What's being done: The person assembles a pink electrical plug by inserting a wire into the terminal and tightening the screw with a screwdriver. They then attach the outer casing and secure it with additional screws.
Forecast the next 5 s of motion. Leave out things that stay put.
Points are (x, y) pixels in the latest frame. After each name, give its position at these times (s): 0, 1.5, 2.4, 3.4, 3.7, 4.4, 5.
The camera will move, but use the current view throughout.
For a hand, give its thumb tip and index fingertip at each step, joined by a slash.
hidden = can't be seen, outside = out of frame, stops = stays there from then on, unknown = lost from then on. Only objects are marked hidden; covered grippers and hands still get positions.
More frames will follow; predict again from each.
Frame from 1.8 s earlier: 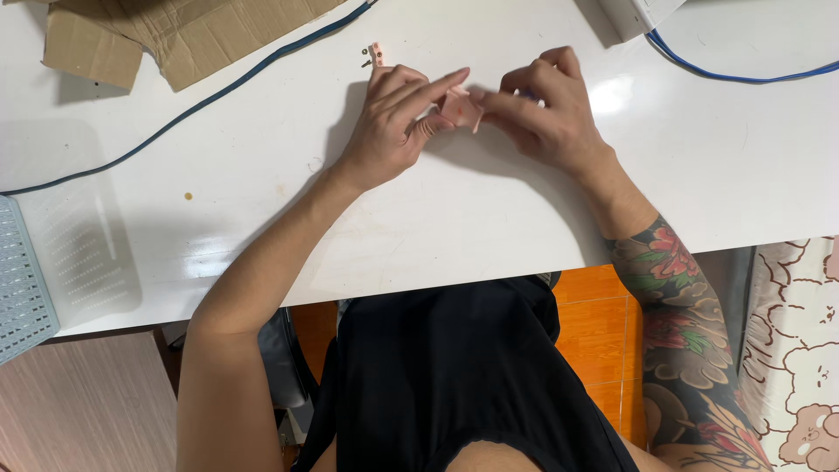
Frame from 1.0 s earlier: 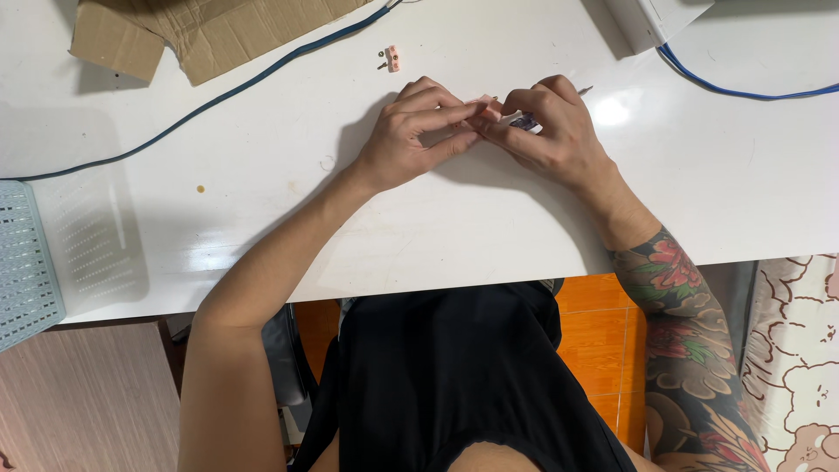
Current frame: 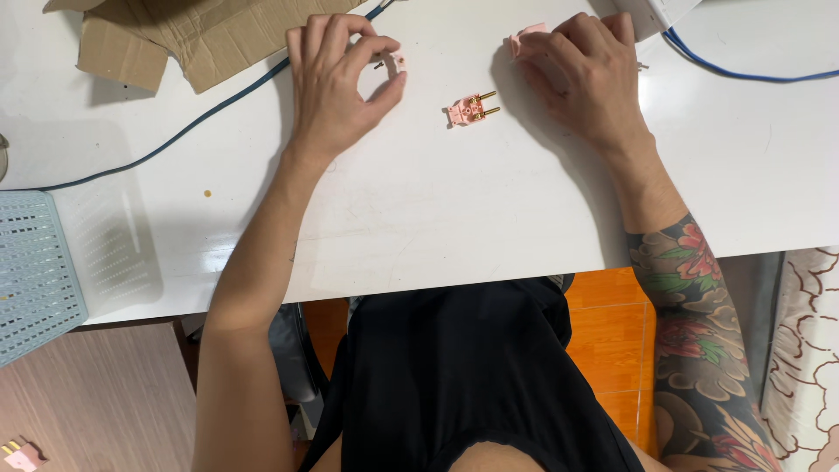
clear-handled screwdriver: (640, 66) (583, 55) (519, 79) (510, 90) (500, 92) (486, 99) (497, 94)
small pink retaining clamp: (397, 60) (472, 104) hidden hidden hidden hidden hidden
left hand: (400, 69)/(393, 51) (472, 115)/(462, 99) (470, 121)/(452, 107) (469, 110)/(450, 102) stops
right hand: (527, 49)/(519, 52) (569, 46)/(574, 40) (538, 79)/(536, 57) (517, 93)/(536, 74) (510, 95)/(540, 65) (502, 116)/(508, 84) (511, 101)/(534, 78)

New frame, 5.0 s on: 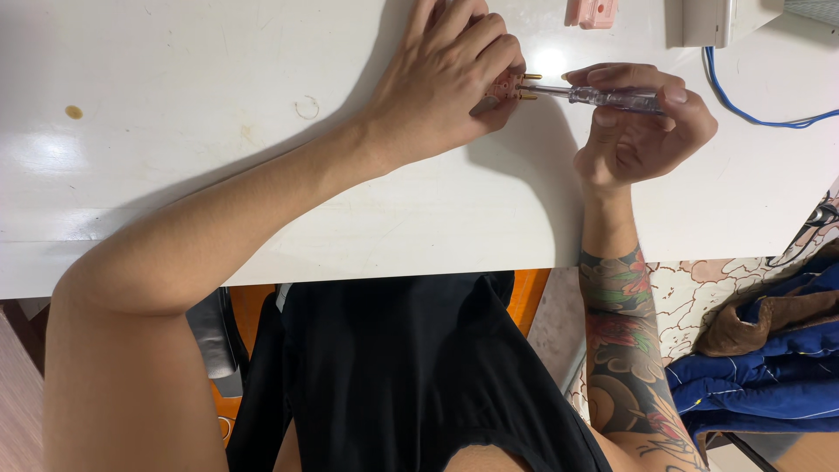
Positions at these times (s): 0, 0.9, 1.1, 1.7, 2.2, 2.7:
clear-handled screwdriver: (598, 96) (596, 98) (594, 93) (590, 103) (587, 102) (594, 113)
right hand: (611, 110)/(664, 97) (622, 106)/(666, 95) (646, 113)/(661, 75) (623, 120)/(617, 112) (643, 117)/(643, 91) (605, 131)/(627, 120)

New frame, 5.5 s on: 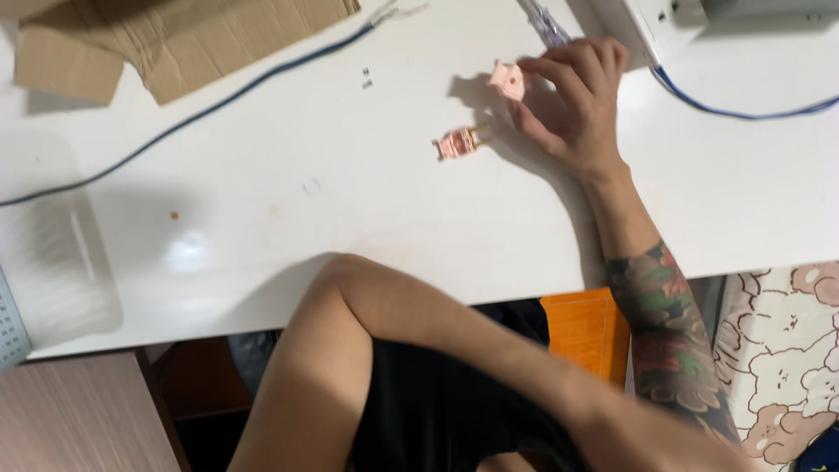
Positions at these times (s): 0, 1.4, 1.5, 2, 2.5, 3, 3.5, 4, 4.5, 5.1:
pink plug base with brass prongs: (458, 143) (449, 147) (448, 147) (447, 148) (447, 139) (441, 132) (442, 133) (447, 138) (449, 143) (456, 157)
pink plug cover: (507, 81) (447, 138) (447, 140) (445, 140) (446, 131) (439, 123) (440, 124) (446, 129) (448, 134) (455, 148)
left hand: outside (433, 150)/(428, 104) (437, 152)/(428, 102) (442, 158)/(432, 99) (441, 144)/(438, 120) (428, 135)/(432, 117) (432, 141)/(434, 115) (436, 151)/(441, 119) (427, 142)/(436, 129) (439, 151)/(442, 141)
right hand: (507, 105)/(520, 72) (463, 150)/(452, 124) (462, 153)/(451, 125) (461, 155)/(451, 125) (458, 153)/(464, 121) (450, 139)/(445, 109) (449, 134)/(448, 121) (459, 144)/(448, 118) (458, 145)/(453, 122) (460, 162)/(458, 137)

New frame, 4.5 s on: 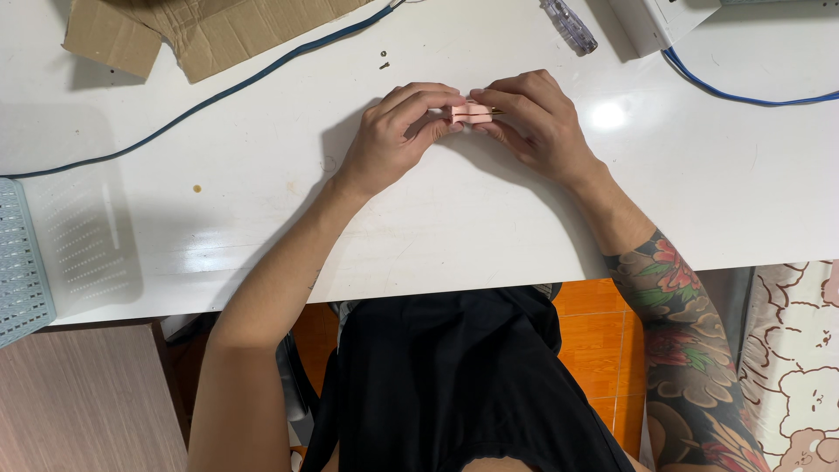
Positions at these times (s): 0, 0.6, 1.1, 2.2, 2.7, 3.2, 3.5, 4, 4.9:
pink plug base with brass prongs: (471, 118) (477, 130) (475, 130) (474, 115) (471, 134) (463, 158) (468, 152) (465, 161) (476, 162)
pink plug cover: (471, 109) (477, 121) (475, 122) (474, 108) (471, 126) (464, 163) (471, 157) (461, 165) (475, 155)
small metal nut: (383, 54) (383, 54) (383, 54) (383, 53) hidden hidden hidden hidden (476, 167)
left hand: (449, 118)/(459, 102) (461, 125)/(465, 111) (451, 118)/(461, 115) (364, 30)/(373, 53) (415, 66)/(409, 72) (460, 141)/(459, 135) (460, 170)/(465, 138) (464, 158)/(470, 145) (464, 151)/(468, 156)
right hand: (480, 119)/(476, 96) (482, 134)/(481, 109) (485, 131)/(482, 112) (483, 103)/(480, 98) (473, 122)/(477, 109) (459, 150)/(471, 136) (470, 146)/(479, 133) (484, 158)/(474, 151) (480, 168)/(477, 173)

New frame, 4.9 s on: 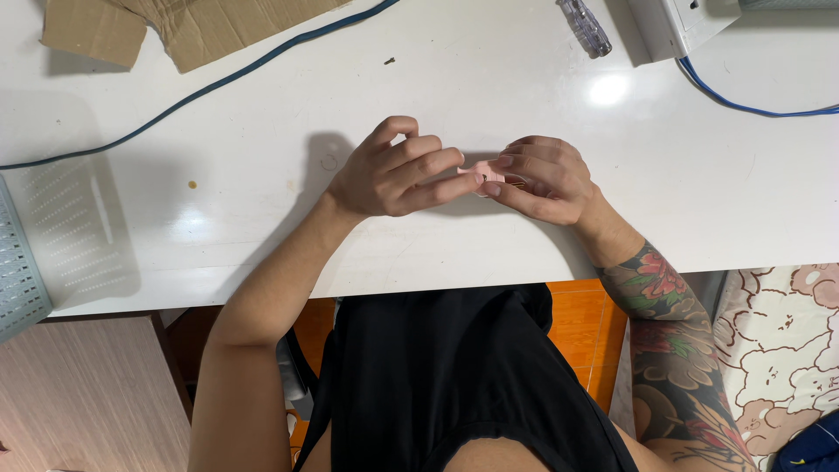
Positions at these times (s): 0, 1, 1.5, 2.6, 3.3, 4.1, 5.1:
pink plug base with brass prongs: (484, 176) (482, 179) (481, 173) (475, 123) (470, 133) (467, 133) (444, 90)
pink plug cover: (484, 168) (482, 166) (481, 161) (476, 113) (468, 123) (464, 124) (438, 80)
clear-handled screwdriver: (581, 24) (581, 24) (581, 24) (581, 24) (581, 24) (581, 24) (556, 67)
small metal nut: (484, 178) (481, 179) (481, 175) hidden (476, 136) (472, 135) (449, 93)
left hand: (473, 165)/(478, 172) (465, 167)/(467, 185) (469, 164)/(462, 175) (467, 137)/(465, 94) (474, 152)/(481, 117) (467, 140)/(483, 117) (438, 99)/(434, 79)
right hand: (487, 179)/(485, 186) (481, 183)/(494, 179) (477, 171)/(491, 170) (480, 126)/(488, 107) (478, 146)/(487, 126) (469, 141)/(484, 125) (570, 66)/(567, 57)

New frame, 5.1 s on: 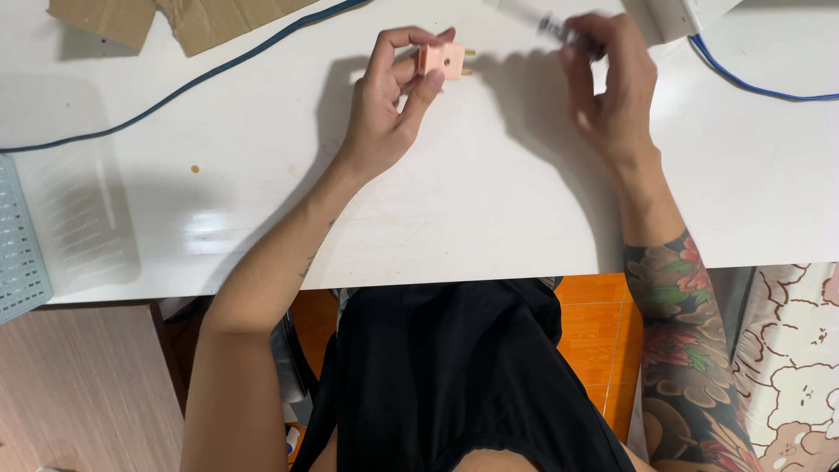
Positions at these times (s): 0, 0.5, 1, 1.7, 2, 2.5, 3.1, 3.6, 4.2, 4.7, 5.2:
pink plug base with brass prongs: (443, 62) (431, 47) (430, 48) (432, 56) (426, 51) (430, 51) (434, 54) (429, 57) (432, 57) stops
pink plug cover: (437, 51) (424, 38) (424, 39) (423, 49) (419, 41) (424, 41) (425, 48) (421, 52) (425, 51) stops
clear-handled screwdriver: (557, 29) (514, 72) (511, 76) (505, 90) (504, 79) (511, 73) (507, 85) (500, 88) (502, 89) (504, 92) (499, 101)
small metal nut: (447, 62) (435, 48) (434, 49) (436, 59) (430, 51) (434, 52) (439, 56) stops
left hand: (437, 71)/(433, 51) (427, 61)/(428, 31) (425, 61)/(426, 36) (426, 69)/(430, 45) (423, 60)/(421, 36) (428, 62)/(427, 37) (427, 71)/(431, 42) (424, 72)/(433, 48) (426, 70)/(433, 48) (432, 67)/(431, 43) (430, 69)/(429, 51)
right hand: (575, 42)/(571, 31) (529, 78)/(528, 61) (523, 82)/(522, 69) (514, 95)/(515, 78) (517, 86)/(514, 72) (522, 81)/(518, 69) (516, 90)/(513, 72) (511, 93)/(502, 82) (515, 89)/(499, 93) (519, 93)/(504, 91) (513, 104)/(503, 99)

